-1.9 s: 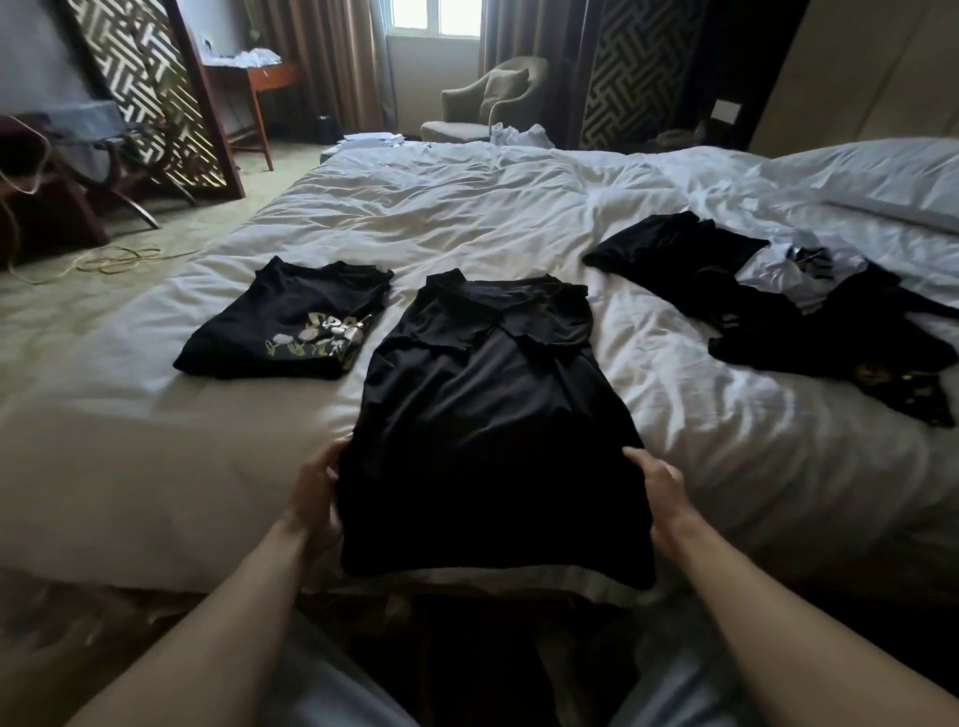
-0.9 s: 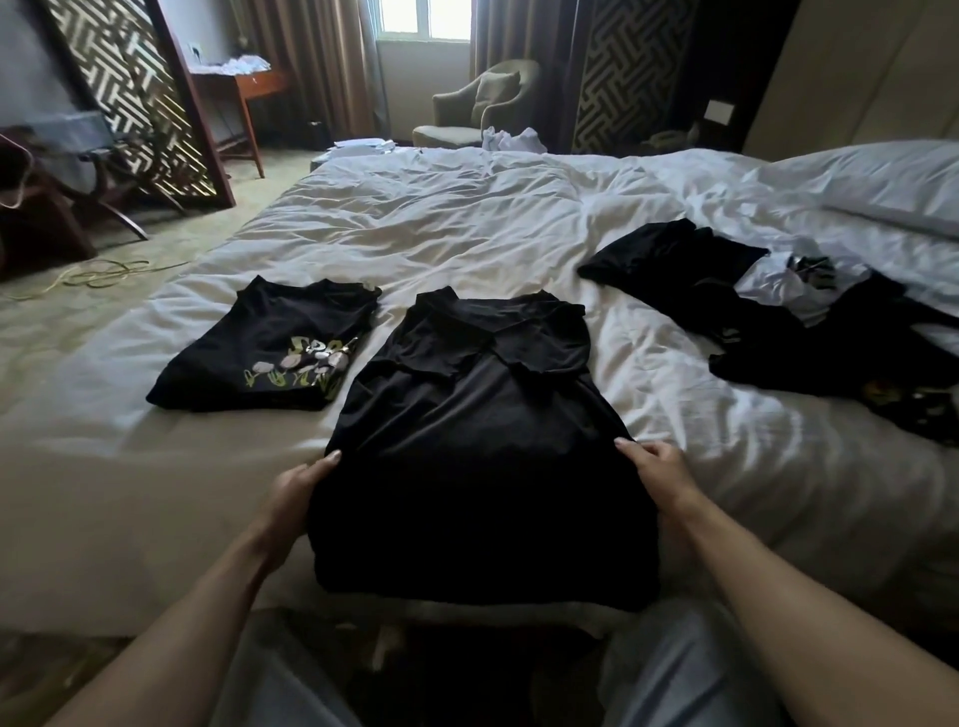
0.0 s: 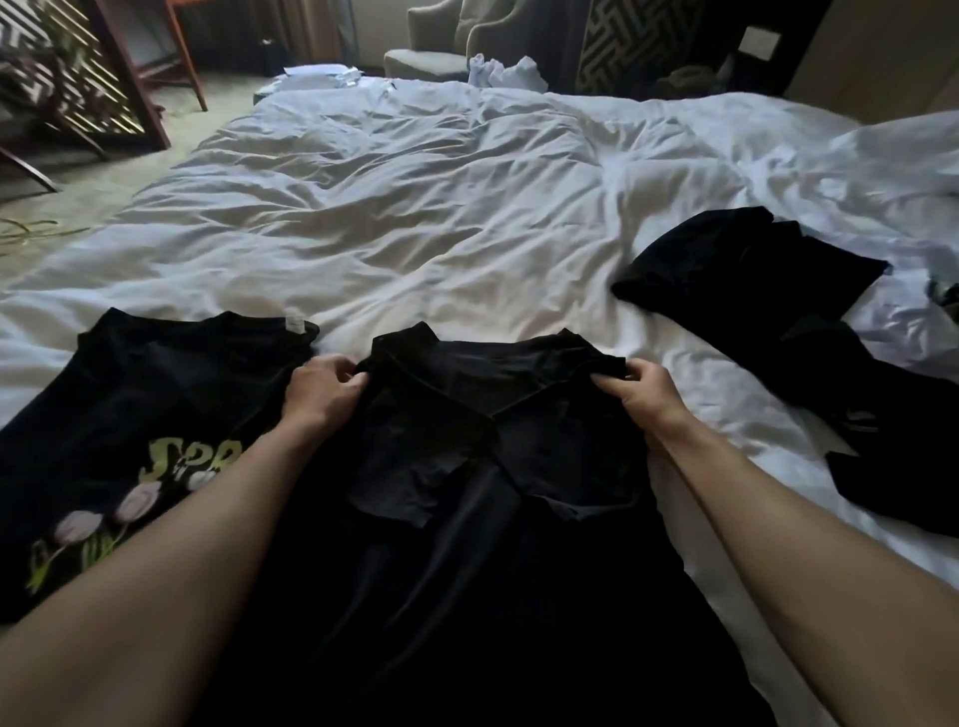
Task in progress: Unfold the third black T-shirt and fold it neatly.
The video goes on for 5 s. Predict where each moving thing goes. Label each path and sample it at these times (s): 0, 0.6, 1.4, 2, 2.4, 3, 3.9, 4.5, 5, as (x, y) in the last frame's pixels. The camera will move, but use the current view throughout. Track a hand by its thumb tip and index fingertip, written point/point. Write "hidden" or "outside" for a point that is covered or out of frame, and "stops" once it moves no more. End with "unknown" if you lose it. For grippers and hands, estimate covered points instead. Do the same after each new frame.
black T-shirt with colorful patchwork print: (482, 532) (481, 524) (474, 525) (482, 516) (480, 493) (482, 507) (487, 504) (493, 458) (491, 439)
left hand: (367, 373)/(358, 377) (366, 351)/(366, 369) (344, 343)/(345, 363) (401, 351)/(381, 345) (391, 327)/(380, 332) (436, 385)/(426, 348) (405, 349)/(393, 311) (422, 290)/(419, 279) (417, 220)/(413, 212)
right hand: (591, 381)/(597, 379) (582, 371)/(590, 373) (450, 429)/(451, 391) (568, 364)/(588, 375) (564, 344)/(576, 345) (510, 430)/(502, 380) (558, 373)/(590, 345) (577, 313)/(581, 297) (588, 247)/(595, 237)

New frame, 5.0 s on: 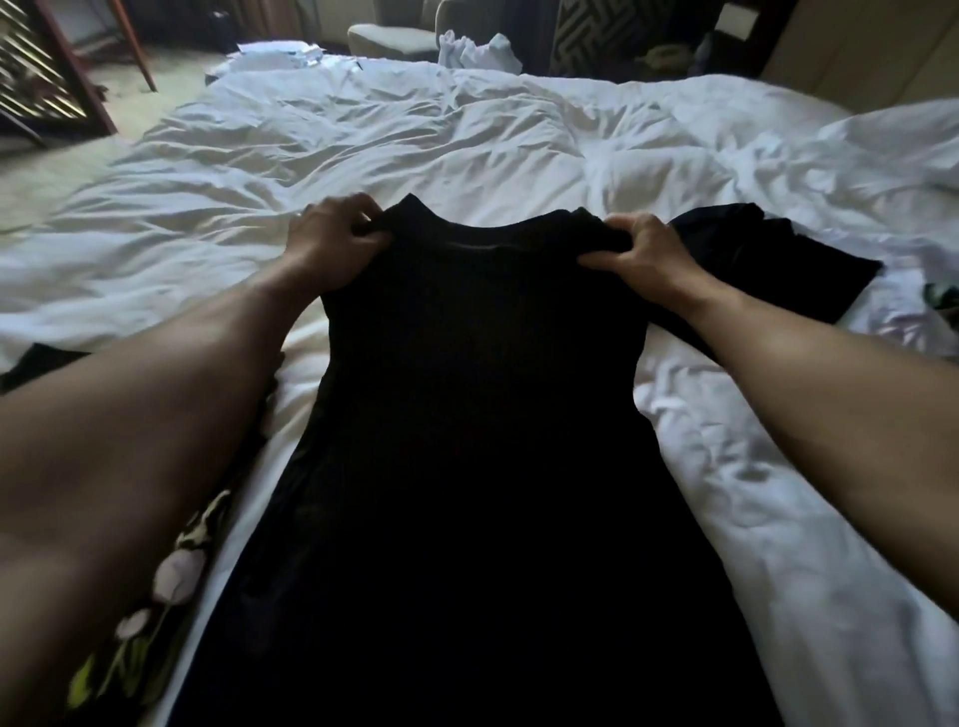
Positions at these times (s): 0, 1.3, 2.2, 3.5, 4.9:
black T-shirt with colorful patchwork print: (479, 472) outside (495, 684) (491, 650) (486, 649)
left hand: (389, 233)/(384, 222) outside (337, 520)/(327, 474) (294, 447)/(291, 445) (281, 445)/(277, 455)
right hand: (579, 259)/(586, 247) outside (640, 526)/(653, 489) (690, 482)/(694, 480) (721, 473)/(712, 468)

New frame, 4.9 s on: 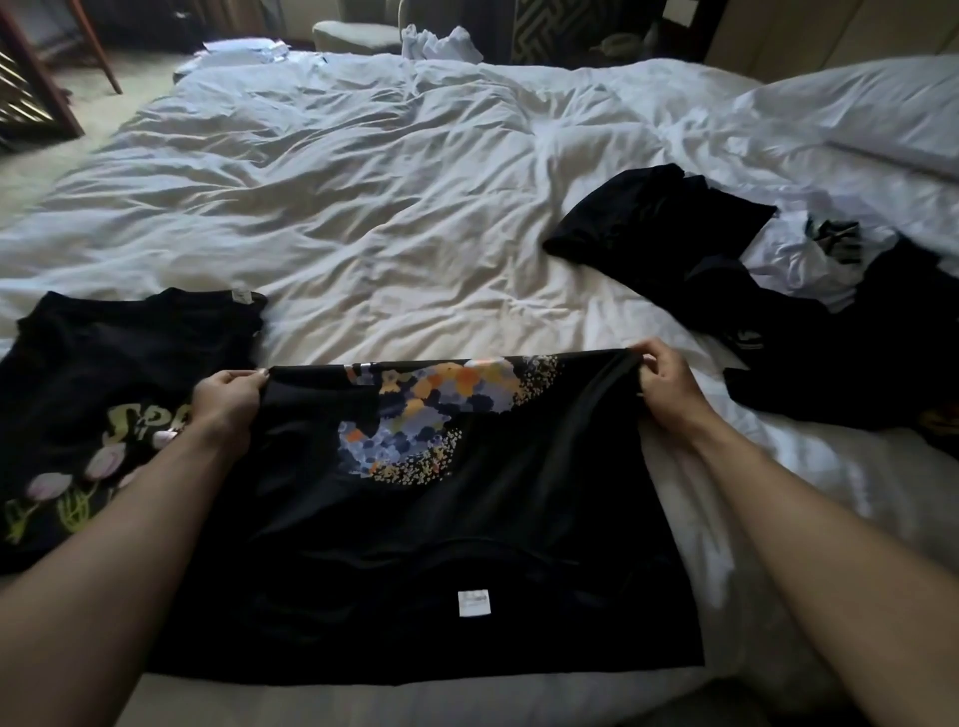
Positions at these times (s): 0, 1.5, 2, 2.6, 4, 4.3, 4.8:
left hand: (269, 367)/(267, 372) (263, 543)/(239, 505) (262, 525)/(228, 489) (394, 419)/(379, 378) (299, 466)/(294, 482) (289, 468)/(253, 449) (407, 574)/(404, 556)
right hand: (632, 368)/(622, 361) (627, 520)/(649, 513) (617, 503)/(647, 493) (546, 464)/(565, 444) (442, 465)/(452, 462) (469, 466)/(478, 460) (462, 539)/(477, 580)

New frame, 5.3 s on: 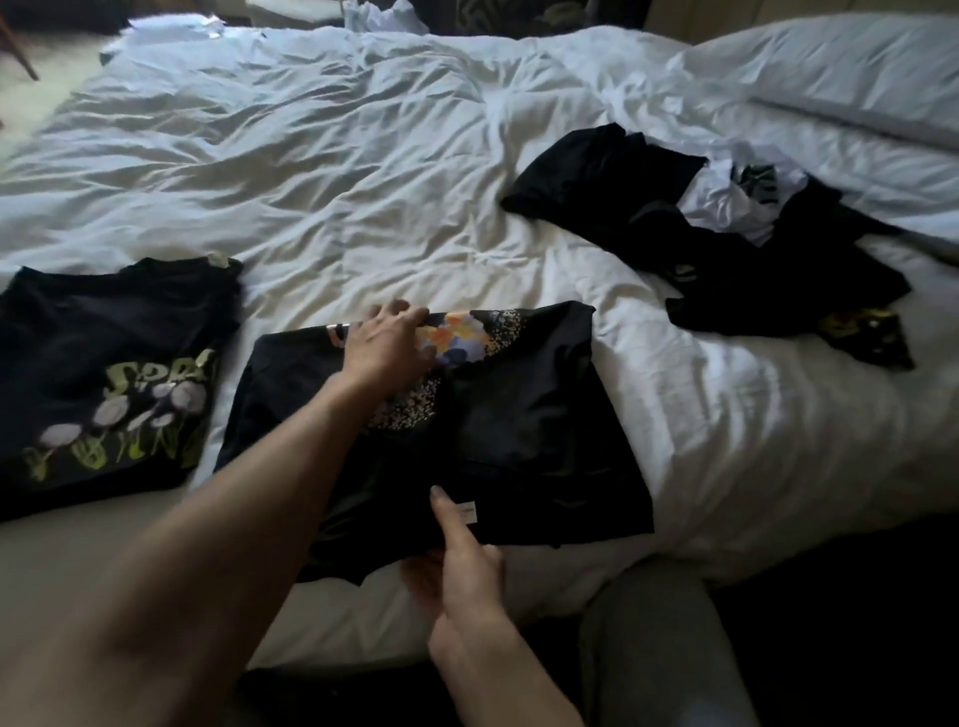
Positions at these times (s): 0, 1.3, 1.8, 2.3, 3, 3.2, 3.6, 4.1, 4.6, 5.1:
black T-shirt with colorful patchwork print: (442, 435) (430, 449) (431, 443) (436, 305) (425, 379) (426, 379) (424, 385) (423, 392) (418, 400) (418, 403)
left hand: (438, 344)/(427, 311) (439, 341)/(417, 355) (422, 304)/(414, 315) (331, 173)/(322, 186) (312, 437)/(310, 454) (301, 381)/(313, 398) (325, 373)/(324, 387) (325, 339)/(338, 356) (296, 373)/(309, 354) (304, 332)/(317, 339)

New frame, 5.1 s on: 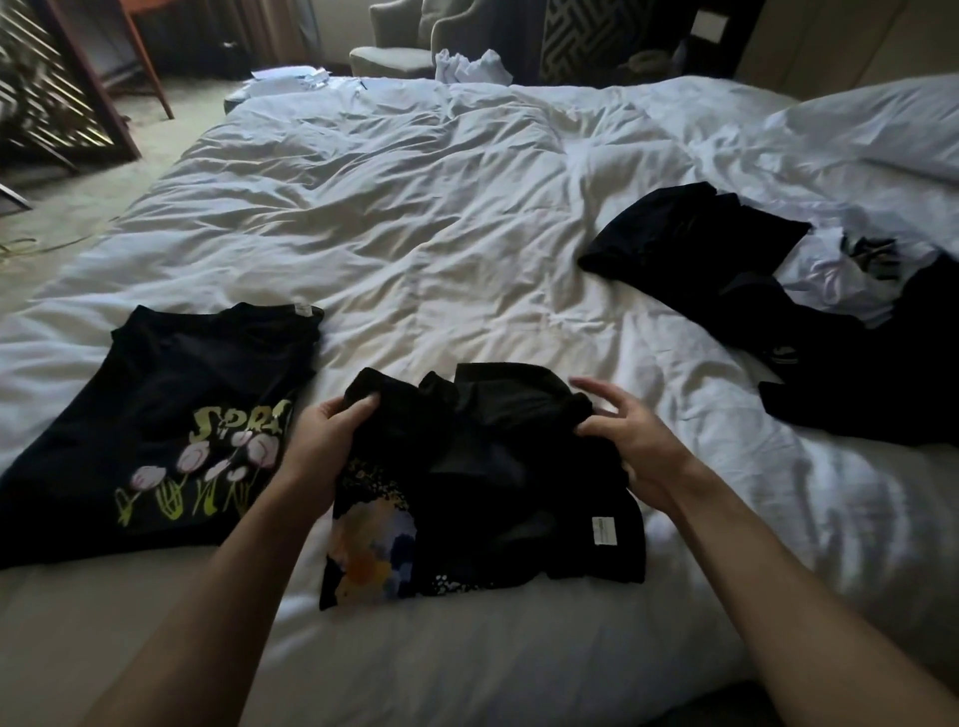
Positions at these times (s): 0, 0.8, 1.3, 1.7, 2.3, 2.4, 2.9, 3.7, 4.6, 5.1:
black T-shirt with colorful patchwork print: (482, 483) (474, 509) (483, 490) (484, 496) (473, 481) (471, 482) (464, 501) (485, 502) (480, 507) (489, 509)
left hand: (377, 398)/(387, 403) (316, 428)/(334, 421) (376, 396)/(373, 403) (406, 417)/(391, 415) (368, 431)/(334, 440) (367, 445)/(336, 455) (365, 478)/(336, 471) (519, 387)/(514, 393) (538, 395)/(521, 403) (533, 415)/(520, 413)
right hand: (572, 430)/(563, 383) (595, 453)/(610, 446) (565, 398)/(569, 398) (554, 419)/(558, 410) (553, 426)/(600, 439) (552, 444)/(595, 454) (562, 463)/(572, 448) (591, 442)/(583, 429) (609, 433)/(640, 439) (576, 516)/(650, 547)

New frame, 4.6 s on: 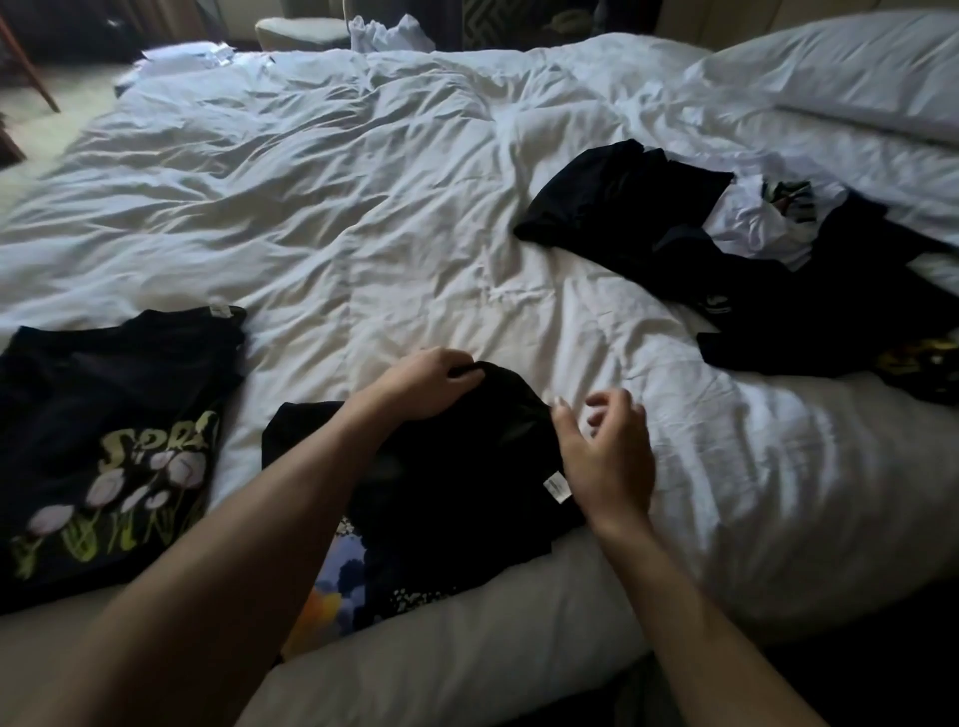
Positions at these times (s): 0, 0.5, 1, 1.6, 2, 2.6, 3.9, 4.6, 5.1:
black T-shirt with colorful patchwork print: (435, 495) (443, 495) (423, 470) (13, 452) outside (117, 470) (141, 468) (110, 464) (77, 461)
left hand: (481, 372)/(467, 382) (478, 393)/(466, 393) (448, 363)/(452, 353) outside outside (31, 353)/(11, 342) (36, 322)/(51, 342) (49, 361)/(19, 343) outside
right hand: (553, 403)/(585, 404) (529, 489)/(604, 509) (493, 463)/(506, 446) (164, 351)/(128, 286) outside (165, 355)/(158, 329) (191, 317)/(190, 292) (146, 387)/(186, 330) (108, 443)/(137, 388)

